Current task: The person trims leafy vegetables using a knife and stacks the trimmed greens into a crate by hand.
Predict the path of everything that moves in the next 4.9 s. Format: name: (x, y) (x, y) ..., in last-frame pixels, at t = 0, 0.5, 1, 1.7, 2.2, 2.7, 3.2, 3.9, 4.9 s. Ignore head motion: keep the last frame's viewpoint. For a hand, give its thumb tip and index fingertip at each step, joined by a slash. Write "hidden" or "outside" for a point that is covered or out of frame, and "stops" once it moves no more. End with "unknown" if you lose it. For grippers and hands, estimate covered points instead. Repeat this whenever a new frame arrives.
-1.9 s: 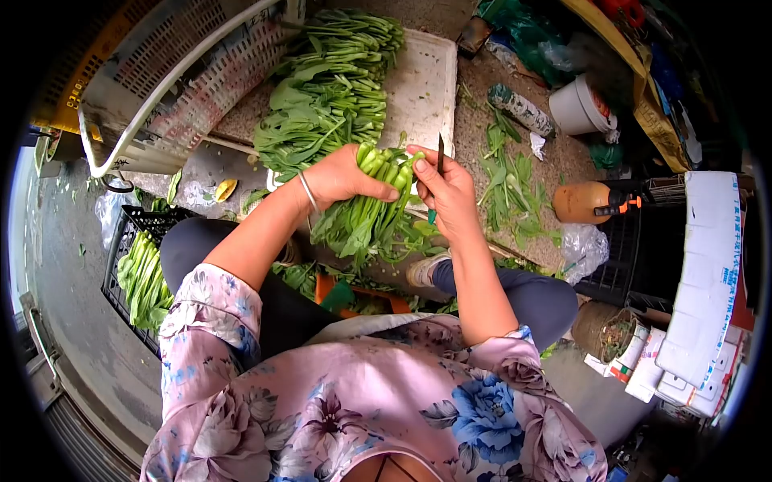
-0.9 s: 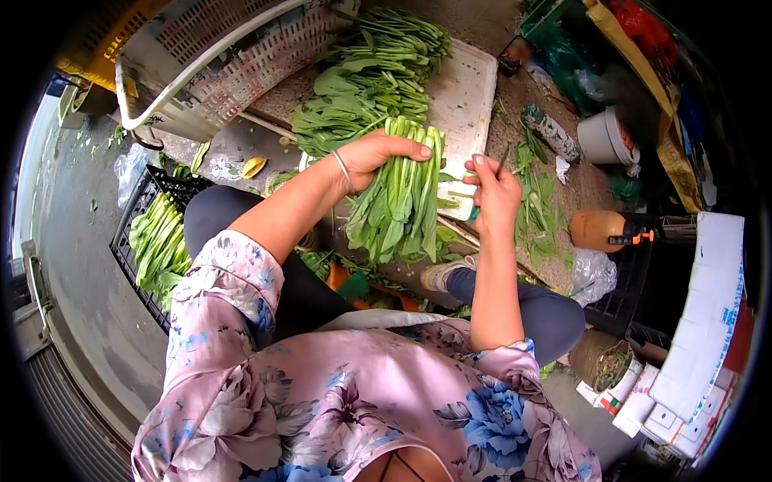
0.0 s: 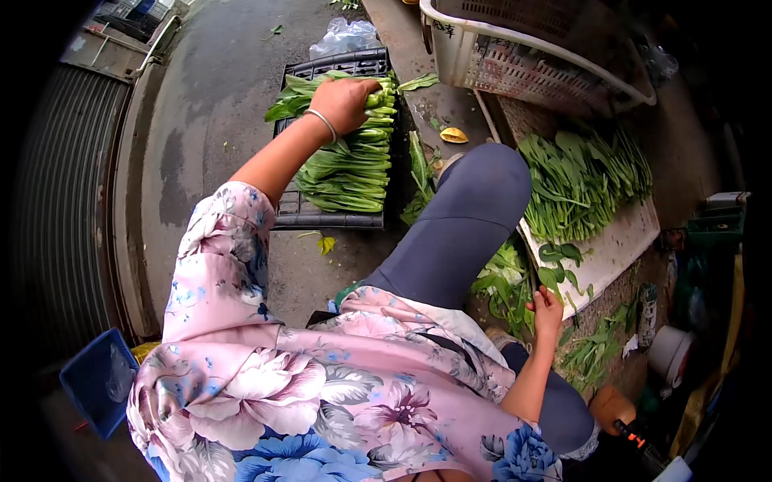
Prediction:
small knife with green handle: (536, 295) (532, 308) (597, 277) (608, 194) (623, 220) (661, 271) (647, 302) (651, 289) (641, 288)
thick bunch of leafy greens: (332, 99) (373, 115) hidden hidden hidden hidden hidden hidden hidden
bunch of thick-stemmed leafy greens: hidden hidden hidden (606, 157) (616, 169) (642, 207) (618, 264) (616, 262) (612, 259)
left hand: (366, 108)/(378, 89) (386, 184)/(378, 120) (457, 114)/(476, 80) (578, 213)/(591, 198) (572, 219)/(586, 202) (627, 237)/(636, 223) (618, 289)/(624, 273) (636, 276)/(638, 269) (627, 277)/(630, 270)
right hand: (537, 293)/(539, 287) (527, 302)/(528, 303) (603, 257)/(600, 255) (630, 171)/(625, 184) (635, 203)/(627, 206) (663, 251)/(660, 249) (642, 283)/(641, 276) (654, 292)/(653, 274) (641, 293)/(639, 276)

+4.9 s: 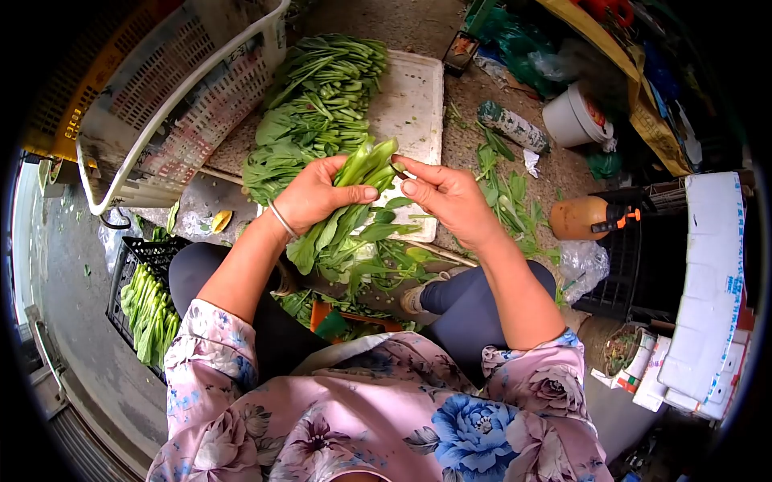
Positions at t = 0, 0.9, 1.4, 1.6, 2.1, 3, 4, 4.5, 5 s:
small knife with green handle: (407, 176) (419, 164) (404, 168) (406, 168) (429, 198) (429, 179) (437, 183) (423, 199) (416, 202)
bunch of thick-stemmed leafy greens: (344, 199) (342, 207) (343, 209) (343, 211) (351, 217) (352, 220) (361, 220) (350, 204) (351, 204)
left hand: (375, 193)/(379, 176) (374, 198)/(380, 183) (378, 204)/(385, 187) (379, 206)/(385, 189) (381, 208)/(392, 192) (384, 199)/(393, 186) (383, 183)/(398, 184) (383, 193)/(366, 179) (383, 198)/(369, 187)
right hand: (403, 188)/(397, 164) (415, 174)/(408, 154) (401, 176)/(393, 152) (407, 174)/(395, 155) (409, 176)/(400, 185) (393, 177)/(396, 155) (416, 170)/(399, 162) (412, 165)/(394, 156) (402, 179)/(386, 167)

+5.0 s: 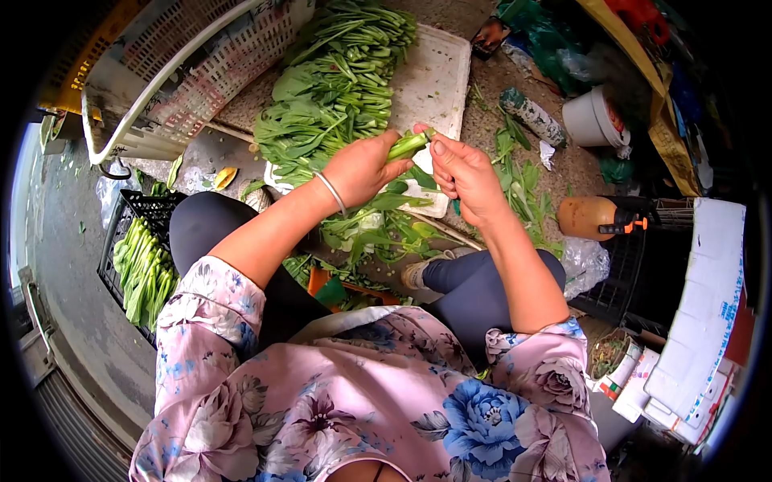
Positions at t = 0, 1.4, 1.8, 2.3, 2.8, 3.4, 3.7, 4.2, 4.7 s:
small knife with green handle: (444, 171) (446, 165) (448, 173) (370, 71) (378, 79) (422, 156) (410, 177) (409, 143) (371, 24)
bunch of thick-stemmed leafy greens: (374, 166) (380, 198) (360, 187) (289, 175) (285, 162) (339, 162) (340, 166) (323, 166) (283, 125)
left hand: (409, 163)/(394, 151) (411, 218)/(407, 195) (391, 198)/(392, 189) (333, 182)/(338, 158) (316, 161)/(322, 144) (372, 163)/(373, 147) (384, 164)/(384, 156) (363, 172)/(365, 160) (319, 125)/(310, 110)
right hand: (435, 145)/(417, 132) (408, 175)/(408, 161) (427, 176)/(424, 172) (357, 76)/(362, 77) (347, 59)/(354, 64) (399, 142)/(394, 136) (413, 146)/(391, 138) (386, 122)/(392, 125) (360, 22)/(363, 27)

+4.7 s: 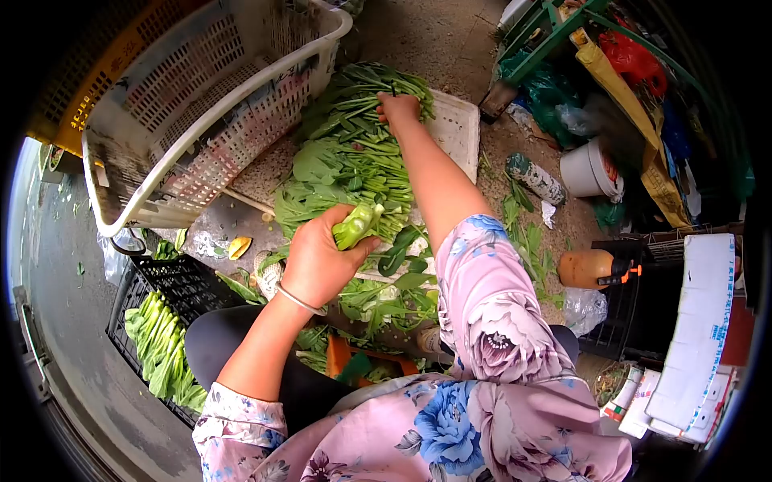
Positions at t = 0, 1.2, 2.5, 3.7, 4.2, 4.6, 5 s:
small knife with green handle: (393, 99) (470, 285) (437, 131) (454, 180) (505, 270) (514, 254) (508, 263)
bunch of thick-stemmed leafy greens: (335, 239) (394, 274) (372, 268) (360, 247) (417, 280) (432, 267) (430, 289)
left hand: (373, 242)/(361, 224) (432, 281)/(421, 255) (413, 280)/(399, 253) (397, 248)/(382, 224) (447, 278)/(444, 255) (447, 264)/(435, 235) (460, 289)/(455, 266)
right hand: (383, 97)/(385, 102) (472, 275)/(469, 243) (423, 128)/(425, 123) (438, 188)/(434, 176) (481, 272)/(478, 262) (492, 254)/(493, 244) (477, 270)/(482, 259)

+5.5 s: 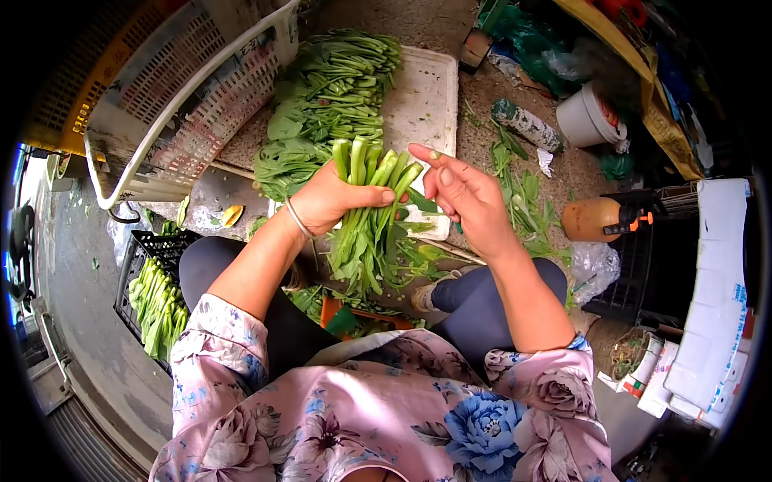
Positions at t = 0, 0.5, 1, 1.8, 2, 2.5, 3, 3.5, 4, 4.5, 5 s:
small knife with green handle: (444, 193) (427, 180) (417, 182) (451, 176) (449, 189) (464, 184) (447, 204) (452, 217) (449, 221) (441, 223) (398, 169)
bunch of thick-stemmed leafy greens: (365, 211) (365, 214) (361, 217) (363, 217) (364, 226) (216, 159) (129, 308) (152, 293) stops
left hand: (395, 197)/(403, 172) (388, 201)/(400, 178) (389, 205)/(393, 184) (393, 213)/(397, 193) (396, 225)/(403, 198) (205, 147)/(200, 127) (126, 302)/(122, 291) (167, 287)/(142, 272) (155, 256)/(140, 270) (162, 261)/(142, 248) (260, 170)/(244, 153)
right hand: (440, 170)/(420, 156) (424, 190)/(411, 162) (415, 193)/(403, 166) (420, 188)/(417, 183) (418, 194)/(416, 187) (452, 157)/(448, 152) (437, 198)/(438, 195) (446, 218)/(448, 216) (439, 223)/(441, 221) (434, 233)/(451, 237) (379, 170)/(385, 172)

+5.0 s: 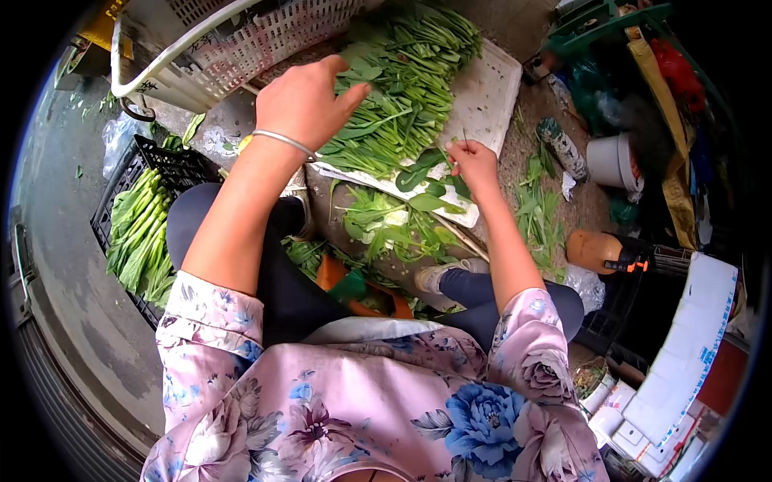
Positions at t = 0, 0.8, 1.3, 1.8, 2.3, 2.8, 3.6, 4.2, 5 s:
small knife with green handle: (464, 149) (448, 194) (444, 212) (455, 108) (443, 79) (425, 76) (483, 104) (469, 136) (447, 165)
thin sprig of leafy greens: (416, 157) (395, 172) (395, 192) (352, 164) (346, 156) (346, 155) (359, 141) (405, 140) (401, 137)
left hand: (360, 97)/(339, 73) (360, 96)/(348, 77) (388, 196)/(391, 187) (377, 187)/(381, 159) (373, 178)/(375, 153) (375, 179)/(374, 153) (399, 148)/(399, 128) (433, 133)/(428, 138) (434, 125)/(424, 142)
right hand: (448, 144)/(449, 148) (437, 173)/(441, 175) (425, 202)/(426, 199) (444, 103)/(444, 100) (427, 84)/(430, 78) (419, 84)/(418, 77) (468, 111)/(466, 108) (447, 120)/(439, 120) (449, 134)/(433, 120)

